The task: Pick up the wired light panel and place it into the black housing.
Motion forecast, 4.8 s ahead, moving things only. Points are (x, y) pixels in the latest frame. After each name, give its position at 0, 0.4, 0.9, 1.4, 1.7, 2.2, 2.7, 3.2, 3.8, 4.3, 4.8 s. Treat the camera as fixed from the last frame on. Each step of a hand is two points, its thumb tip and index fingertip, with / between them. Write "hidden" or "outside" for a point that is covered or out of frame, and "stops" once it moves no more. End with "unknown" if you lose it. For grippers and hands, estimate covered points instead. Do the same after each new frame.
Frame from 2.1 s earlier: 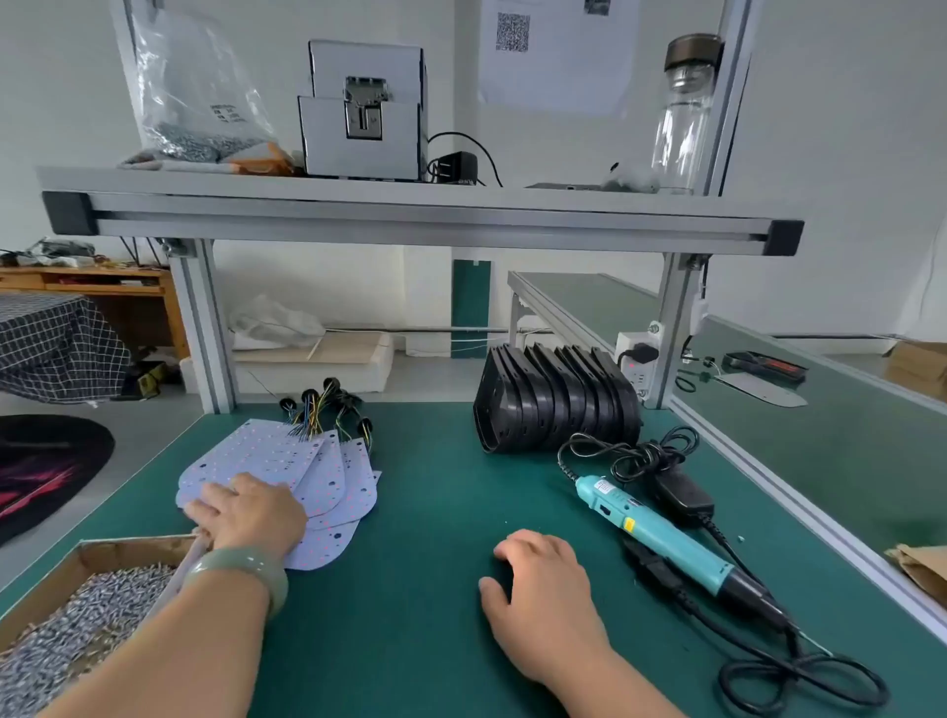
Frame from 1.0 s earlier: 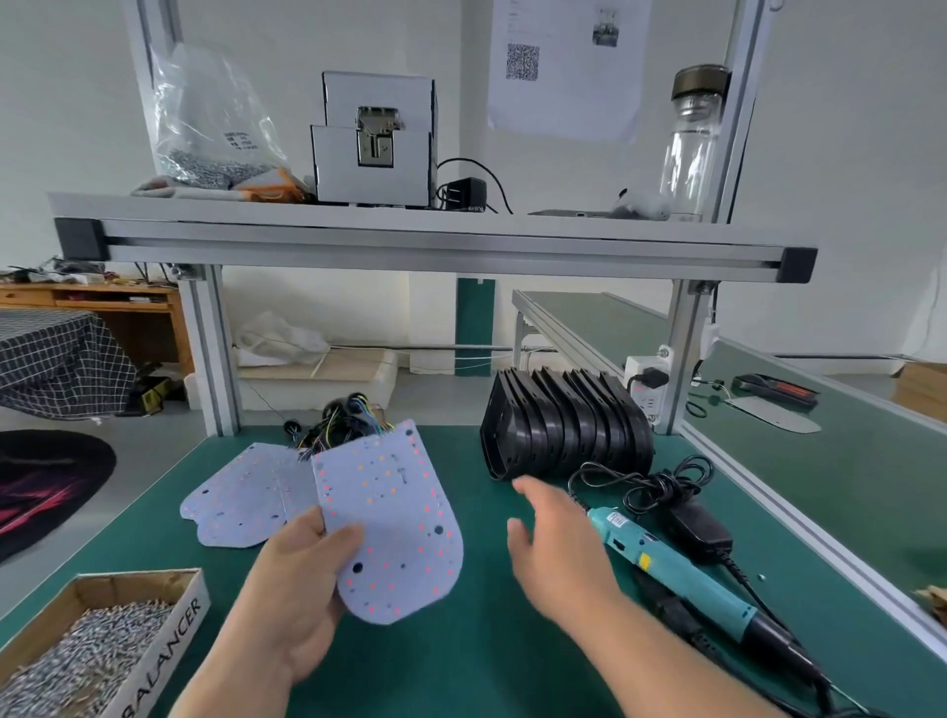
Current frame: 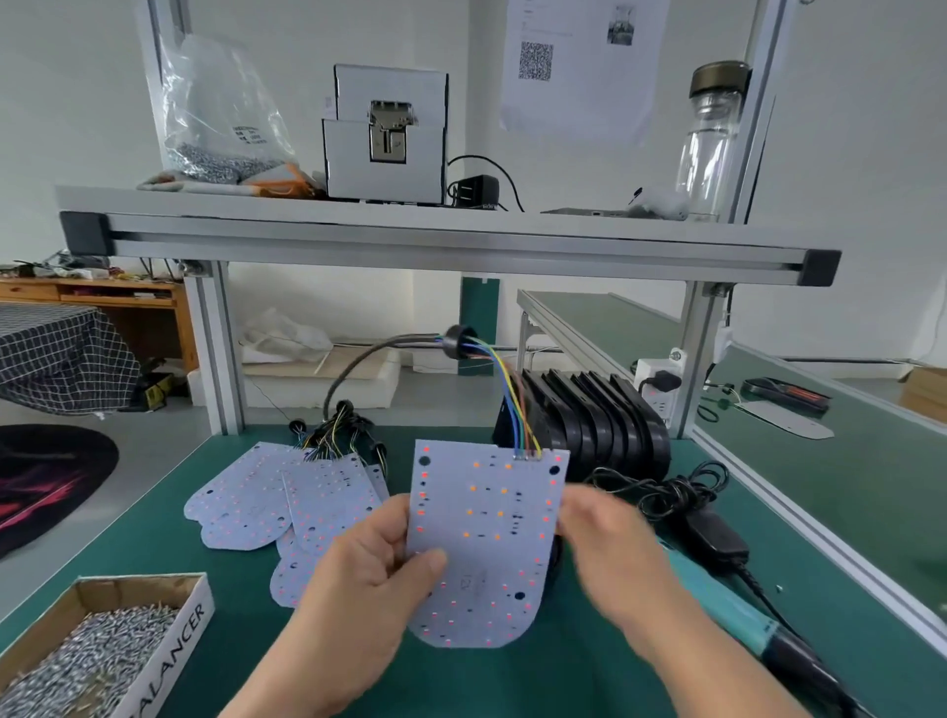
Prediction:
white wired LED light panel: (484, 542) (526, 586) (616, 561) (620, 509) (581, 530) (561, 540) (475, 552) (420, 532) (413, 527) (438, 535) (415, 531)
black plastic housing: (556, 551) (556, 551) (556, 551) (556, 551) (556, 551) (556, 551) (532, 544) (513, 539) (517, 521) (526, 521) (523, 515)
left hand: (428, 560)/(462, 523) (322, 497)/(285, 433) (392, 514)/(381, 520) (300, 482)/(288, 509) (305, 472)/(357, 526) (400, 524)/(374, 552) (437, 521)/(448, 518) (367, 489)/(396, 503) (364, 482)/(403, 506) (393, 487)/(411, 525) (371, 482)/(373, 503)
right hand: (545, 506)/(517, 513) (552, 540)/(536, 520) (655, 512)/(676, 503) (657, 498)/(666, 470) (618, 513)/(617, 488) (595, 519)/(593, 498) (503, 520)/(494, 498) (546, 544)/(547, 548) (564, 547)/(554, 492) (558, 544)/(549, 490) (567, 535)/(558, 487)

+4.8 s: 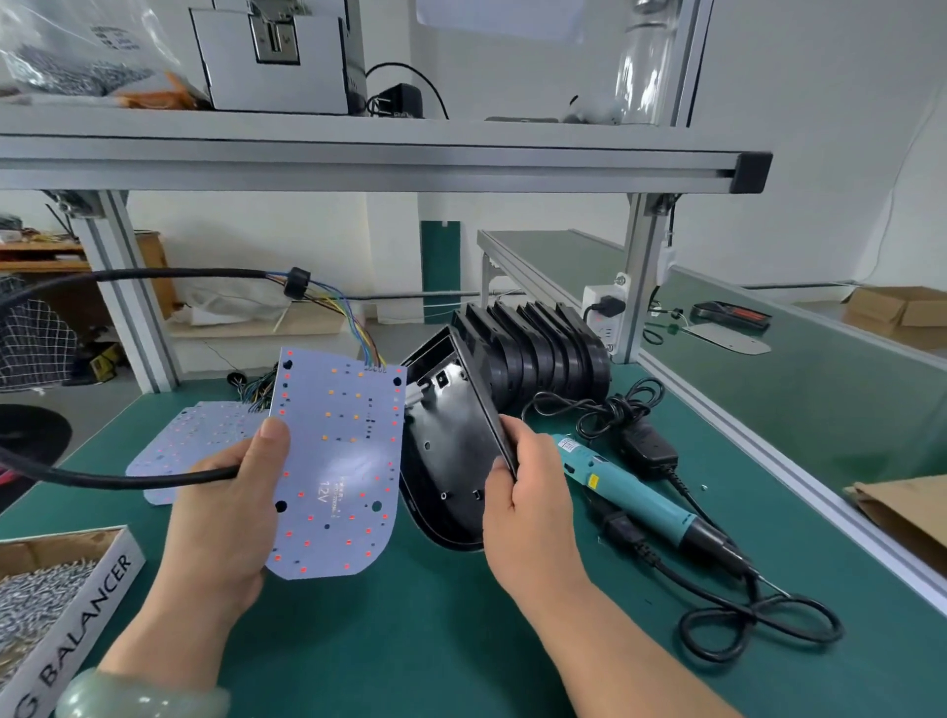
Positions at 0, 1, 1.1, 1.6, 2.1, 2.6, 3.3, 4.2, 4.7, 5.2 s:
white wired LED light panel: (336, 463) (375, 459) (373, 463) (392, 493) (343, 490) (388, 496) (358, 488) (356, 494) (356, 479) (373, 491)
black plastic housing: (454, 441) (404, 480) (397, 490) (413, 512) (367, 511) (416, 513) (383, 510) (404, 524) (405, 520) (419, 529)
left hand: (276, 416)/(293, 440) (344, 445)/(366, 434) (341, 451)/(373, 452) (352, 454)/(396, 477) (310, 454)/(332, 476) (346, 455)/(384, 492) (324, 449)/(362, 478) (322, 451)/(370, 483) (318, 448)/(371, 473) (320, 450)/(373, 487)
right hand: (497, 456)/(487, 411) (453, 452)/(406, 465) (476, 445)/(435, 450) (449, 493)/(435, 469) (637, 421)/(641, 395) (437, 490)/(414, 495) (457, 479)/(467, 382) (448, 460)/(485, 374) (488, 468)/(458, 502) (411, 411)/(445, 420)

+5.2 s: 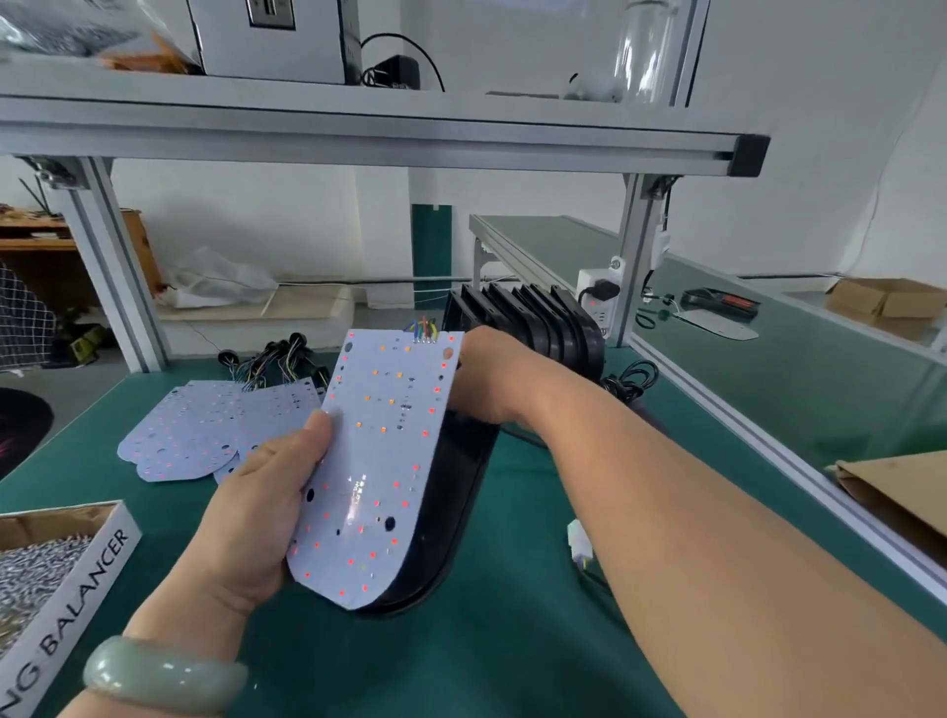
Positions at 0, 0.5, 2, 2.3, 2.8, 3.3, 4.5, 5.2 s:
white wired LED light panel: (376, 463) (410, 466) (332, 423) (343, 435) (391, 463) (407, 478) (357, 437) (343, 428)
black plastic housing: (426, 496) (431, 488) (390, 440) (393, 456) (415, 485) (412, 501) (405, 460) (352, 438)
left hand: (323, 422)/(375, 459) (348, 421)/(401, 451) (285, 390)/(343, 437) (301, 395)/(348, 435) (330, 418)/(371, 475) (366, 425)/(363, 478) (303, 410)/(360, 446) (294, 400)/(327, 439)
right hand: (411, 387)/(445, 397) (458, 366)/(460, 362) (429, 379)/(427, 401) (430, 331)/(408, 345) (429, 361)/(445, 359) (435, 420)/(427, 417) (454, 385)/(456, 410) outside

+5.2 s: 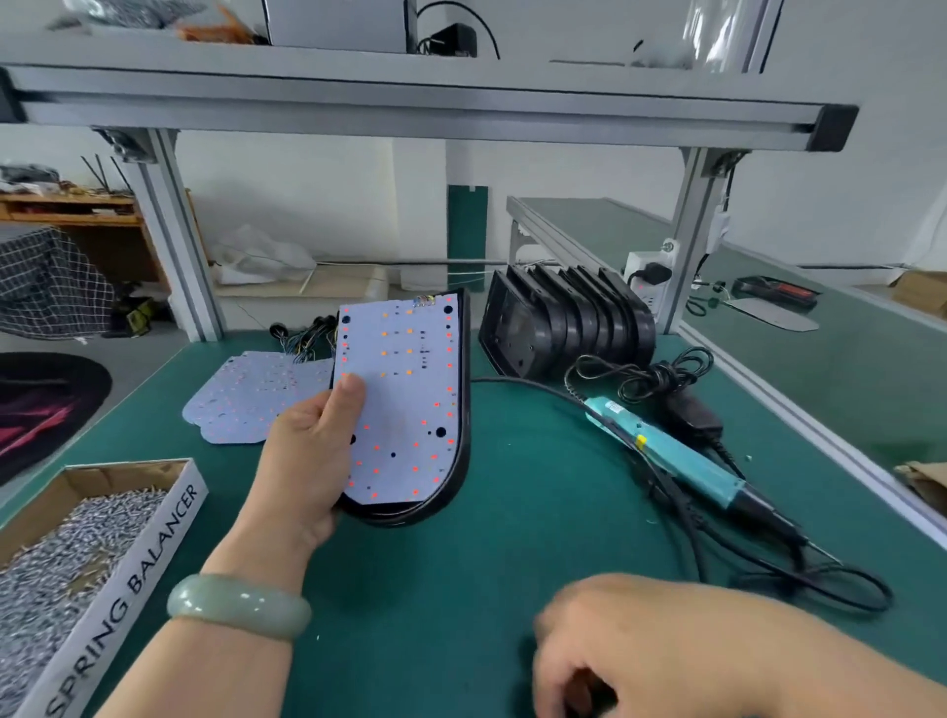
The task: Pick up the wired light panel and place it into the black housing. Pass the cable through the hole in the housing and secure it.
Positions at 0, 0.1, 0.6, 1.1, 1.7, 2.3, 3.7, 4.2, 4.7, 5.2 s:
white wired LED light panel: (398, 400) (398, 395) (424, 406) (462, 392) (621, 312) (464, 488) (527, 415) (511, 427) (484, 445) (472, 401)
black plastic housing: (407, 410) (408, 407) (424, 405) (459, 389) (620, 301) (461, 484) (533, 408) (515, 427) (484, 449) (484, 380)
left hand: (353, 370)/(383, 410) (353, 367)/(391, 404) (395, 395)/(403, 424) (463, 403)/(448, 343) (455, 449)/(466, 418) (415, 391)/(417, 383) (481, 480)/(488, 446) (480, 413)/(464, 389) (457, 356)/(444, 348) (573, 431)/(519, 359)
right hand: outside (506, 591)/(504, 576) (482, 384)/(456, 394) (498, 391)/(495, 376) (624, 339)/(622, 314) (484, 428)/(483, 404) (577, 355)/(568, 355) (540, 376)/(542, 359) (524, 372)/(513, 365) (492, 411)/(507, 364)

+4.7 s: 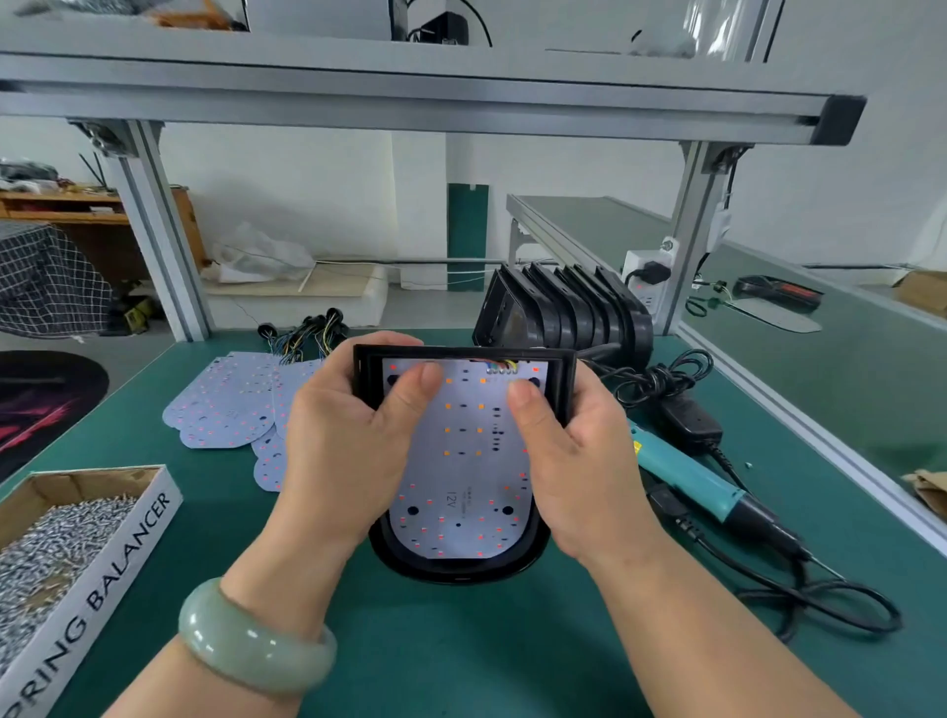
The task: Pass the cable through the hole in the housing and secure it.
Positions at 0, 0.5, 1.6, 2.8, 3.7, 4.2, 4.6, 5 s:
white wired LED light panel: (463, 456) (450, 410) hidden hidden hidden hidden hidden hidden
black plastic housing: (463, 460) (463, 387) (426, 390) (377, 398) (422, 407) (433, 411) (436, 419) (435, 421)
left hand: (437, 361)/(421, 353) (556, 444)/(502, 364) (472, 408)/(478, 476) (443, 416)/(466, 453) (478, 421)/(456, 361) (457, 431)/(460, 416) (468, 429)/(481, 420) (458, 455)/(457, 424)
right hand: (508, 378)/(495, 370) (472, 420)/(489, 369) (461, 415)/(503, 461) (435, 412)/(441, 378) (458, 398)/(450, 383) (478, 401)/(477, 361) (483, 394)/(478, 366) (490, 392)/(488, 342)

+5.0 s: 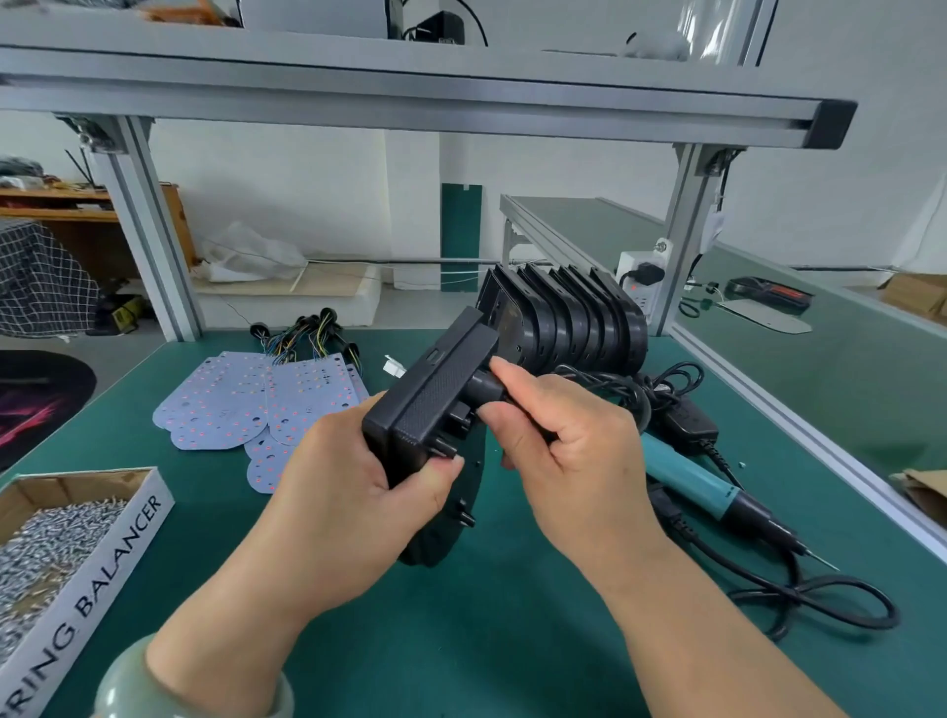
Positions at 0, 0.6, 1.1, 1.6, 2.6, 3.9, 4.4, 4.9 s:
white wired LED light panel: hidden (460, 436) (411, 455) (396, 417) (461, 505) (475, 509) stops
black plastic housing: (434, 422) (468, 455) (411, 455) (396, 417) (463, 502) stops
left hand: (457, 455)/(456, 425) (409, 376)/(443, 360) (377, 413)/(417, 420) (364, 387)/(389, 399) (421, 496)/(443, 485) (163, 437)/(162, 452) unknown
right hand: (488, 392)/(487, 342) (519, 388)/(486, 358) (493, 465)/(504, 401) (610, 326)/(603, 342) (481, 448)/(484, 462) (497, 490)/(513, 476) (491, 433)/(532, 414) (656, 482)/(668, 474)

